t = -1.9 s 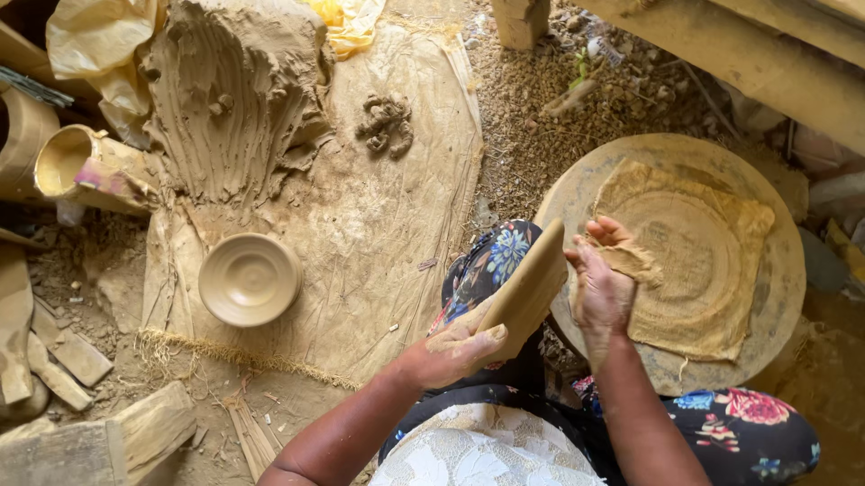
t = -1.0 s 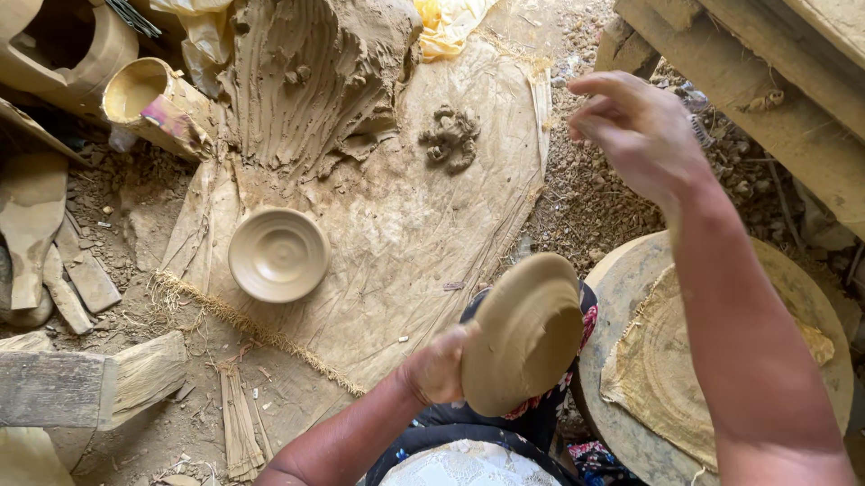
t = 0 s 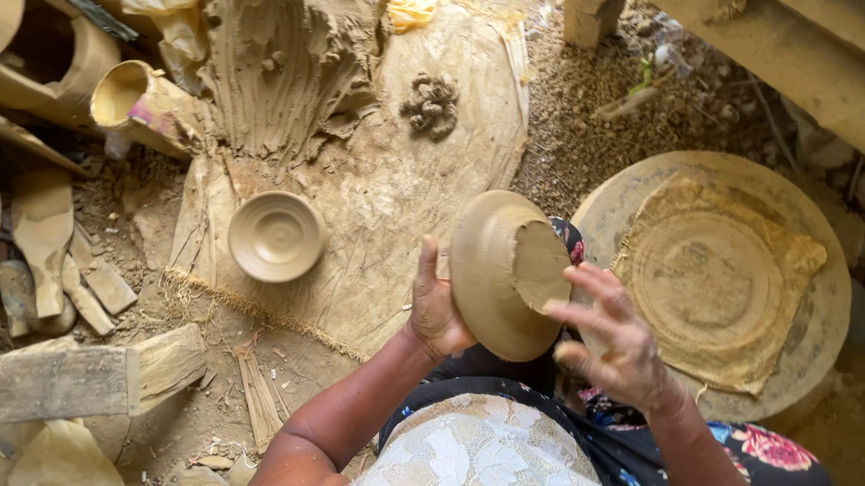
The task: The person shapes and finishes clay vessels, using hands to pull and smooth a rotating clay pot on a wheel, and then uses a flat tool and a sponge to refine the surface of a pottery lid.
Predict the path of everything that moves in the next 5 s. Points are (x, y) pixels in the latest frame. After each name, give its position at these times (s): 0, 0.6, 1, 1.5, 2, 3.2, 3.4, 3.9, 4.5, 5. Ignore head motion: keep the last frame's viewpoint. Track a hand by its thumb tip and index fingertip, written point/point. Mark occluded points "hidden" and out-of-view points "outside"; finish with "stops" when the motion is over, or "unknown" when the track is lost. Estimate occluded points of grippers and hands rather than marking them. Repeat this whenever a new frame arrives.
round clay lid: (511, 275) (517, 289) (514, 271) (528, 259) (595, 276) (592, 275) (596, 276) (608, 296) (608, 282) (604, 276)
left hand: (421, 238)/(503, 232) (450, 273)/(518, 267) (455, 274)/(520, 263) (476, 297)/(540, 269) (433, 241)/(544, 231) (511, 285)/(589, 257) (512, 292)/(594, 264) (487, 250)/(560, 237) (515, 266)/(595, 251) (519, 282)/(595, 257)
right hand: (551, 370)/(540, 325) (545, 331)/(555, 290) (559, 285)/(564, 265) (580, 297)/(585, 259) (678, 357)/(691, 318) (654, 318)/(675, 272) (603, 361)/(667, 277) (646, 377)/(680, 304) (666, 325)/(700, 278) (654, 316)/(678, 273)

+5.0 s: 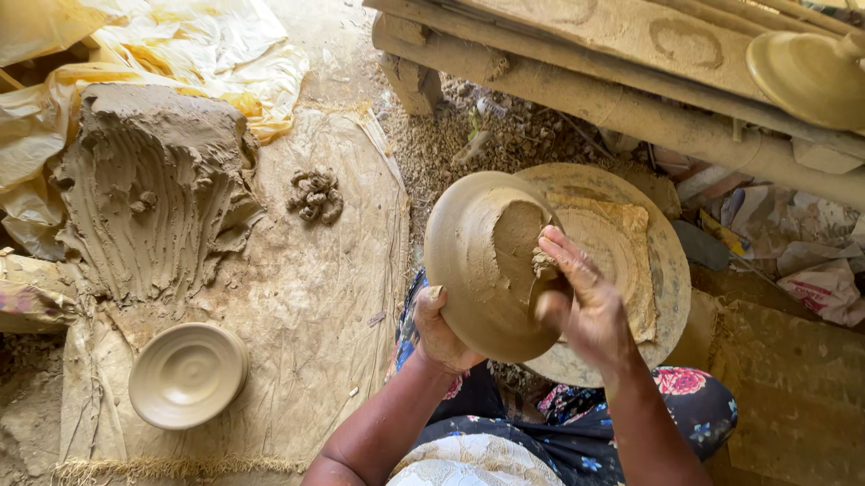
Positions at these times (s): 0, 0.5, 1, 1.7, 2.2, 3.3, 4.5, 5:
round clay lid: (497, 266) (519, 270) (511, 271) (499, 259) (523, 273) (507, 264) (517, 274) (511, 266)
left hand: (438, 292)/(488, 256) (409, 281)/(478, 248) (419, 279)/(477, 251) (435, 287)/(489, 251) (413, 273)/(489, 250) (442, 290)/(501, 254) (433, 272)/(493, 250) (444, 287)/(506, 253)
right hand: (539, 280)/(546, 247) (572, 310)/(565, 267) (551, 336)/(551, 265) (545, 282)/(555, 237) (573, 311)/(568, 270) (545, 289)/(557, 246) (550, 320)/(560, 268) (541, 317)/(564, 258)

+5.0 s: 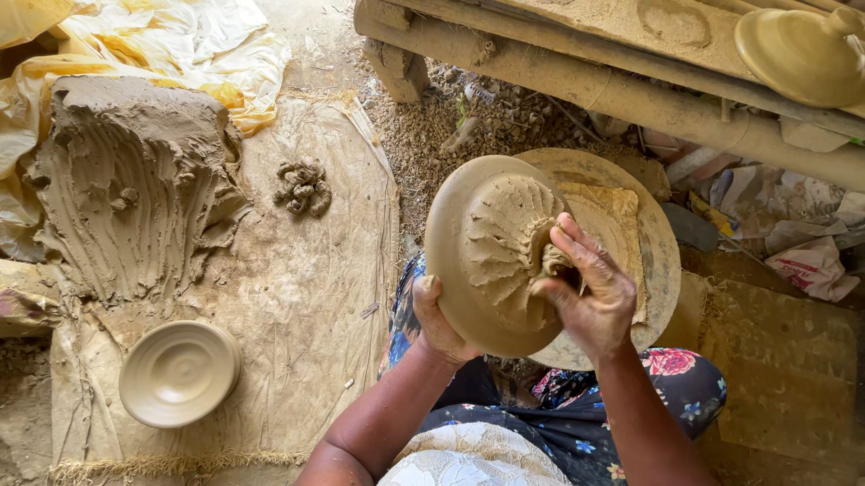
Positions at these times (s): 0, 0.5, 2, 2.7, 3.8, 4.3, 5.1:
round clay lid: (500, 255) (513, 262) (512, 270) (509, 262) (516, 269) (510, 277) (517, 277)
left hand: (433, 279)/(495, 241) (472, 327)/(513, 275) (440, 261)/(514, 245) (441, 258)/(520, 258) (489, 289)/(536, 272) (457, 263)/(516, 249) (476, 274)/(531, 261)
right hand: (531, 305)/(554, 246) (575, 257)/(587, 225) (544, 295)/(543, 241) (563, 252)/(566, 239) (550, 255)/(552, 227) (532, 291)/(554, 234) (542, 271)/(559, 232)

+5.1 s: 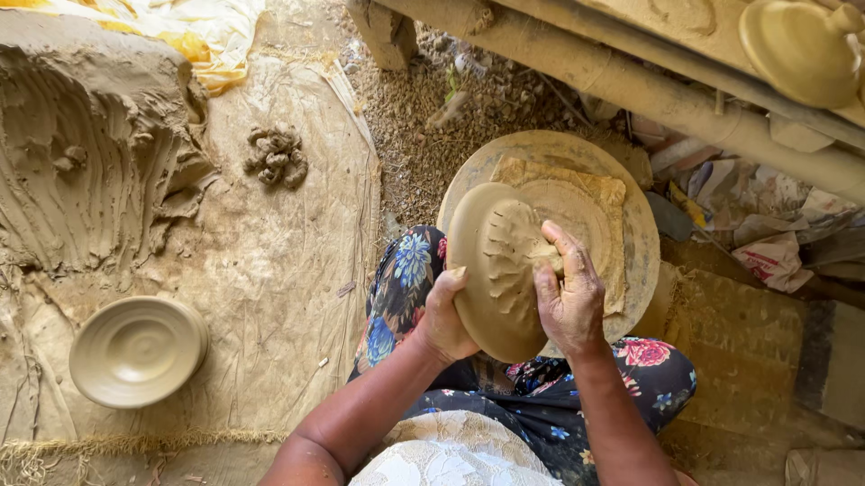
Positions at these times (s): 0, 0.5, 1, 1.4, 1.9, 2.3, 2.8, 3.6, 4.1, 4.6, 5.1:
round clay lid: (504, 271) (523, 274) (511, 267) (507, 269) (515, 261) (517, 295) (526, 301) (520, 293) (510, 303) (509, 289) (507, 292)
left hand: (463, 268)/(518, 255) (440, 264)/(530, 267) (509, 321)/(544, 293) (471, 281)/(524, 263) (437, 271)/(522, 263) (451, 271)/(514, 262) (462, 276)/(511, 270) (440, 270)/(514, 270) (434, 277)/(504, 278) (428, 278)/(505, 276) (425, 286)/(507, 284)
right hand: (529, 267)/(549, 227) (588, 256)/(580, 225) (541, 262)/(565, 226) (536, 270)/(555, 224) (574, 246)/(569, 224) (543, 313)/(584, 228) (558, 316)/(598, 246) (556, 313)/(603, 259) (563, 310)/(569, 264) (561, 315)/(581, 278) (557, 318)/(573, 271)

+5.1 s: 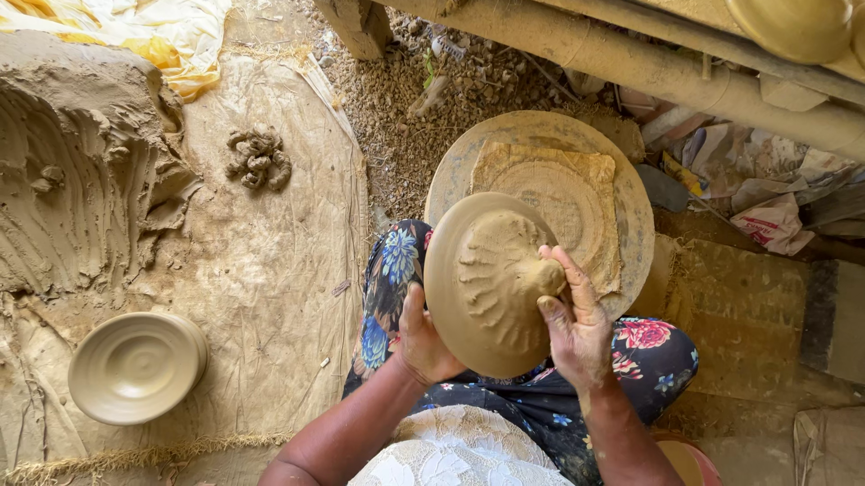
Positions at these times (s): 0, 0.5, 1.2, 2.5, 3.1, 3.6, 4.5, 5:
round clay lid: (496, 283) (493, 287) (490, 298) (493, 310) (551, 284) (580, 284) (534, 218) (525, 216)
round pottery wheel: (539, 223) (539, 223) (539, 223) (539, 223) (539, 223) (539, 223) (539, 223) (520, 229)
square burlap cloth: (546, 213) (546, 213) (546, 213) (546, 213) (546, 213) (546, 213) (546, 213) (524, 216)
left hand: (410, 284)/(497, 273) (419, 284)/(483, 273) (403, 261)/(478, 260) (416, 275)/(488, 277) (566, 373)/(563, 282) (521, 339)/(527, 260) (478, 200)/(443, 165) (433, 158)/(430, 164)
right hand: (548, 307)/(564, 256) (536, 303)/(550, 254) (522, 328)/(527, 272) (547, 313)/(526, 287) (586, 323)/(562, 288) (589, 298)/(565, 277) (534, 217)/(549, 195) (578, 206)/(589, 180)

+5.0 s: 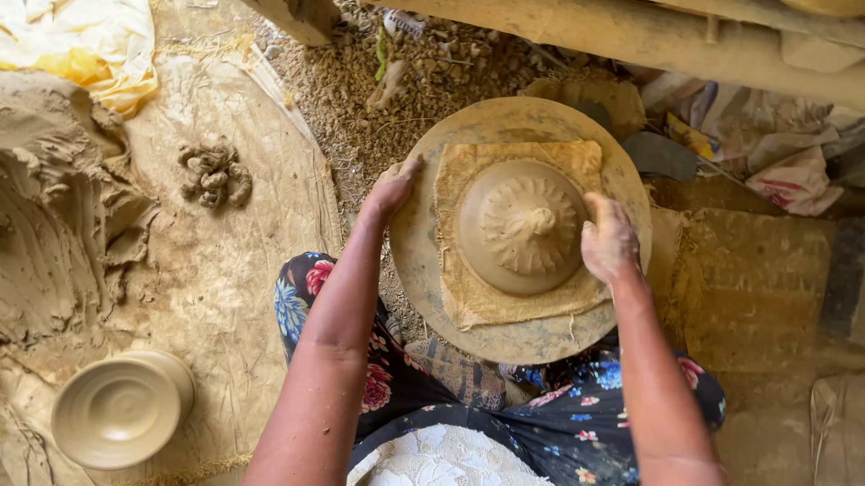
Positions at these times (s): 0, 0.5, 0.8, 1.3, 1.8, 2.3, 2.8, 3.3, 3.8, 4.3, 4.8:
square burlap cloth: (522, 231) (539, 232) (539, 231) (537, 221) (535, 227) (537, 222) stops
left hand: (416, 159)/(416, 160) (422, 258)/(422, 251) (396, 261)/(378, 249) (411, 135)/(399, 148) (410, 251)/(380, 238) (419, 182)/(413, 192) (408, 188)/(378, 177) (452, 295)/(427, 291) (477, 366)/(468, 353) stops
right hand: (584, 215)/(598, 182) (587, 237)/(592, 223) (586, 238)/(591, 225) (585, 242)/(593, 225) (583, 238)/(592, 223) (583, 237)/(589, 228) (582, 236)/(589, 225) (577, 238)/(585, 230) (578, 243)/(586, 235) stops

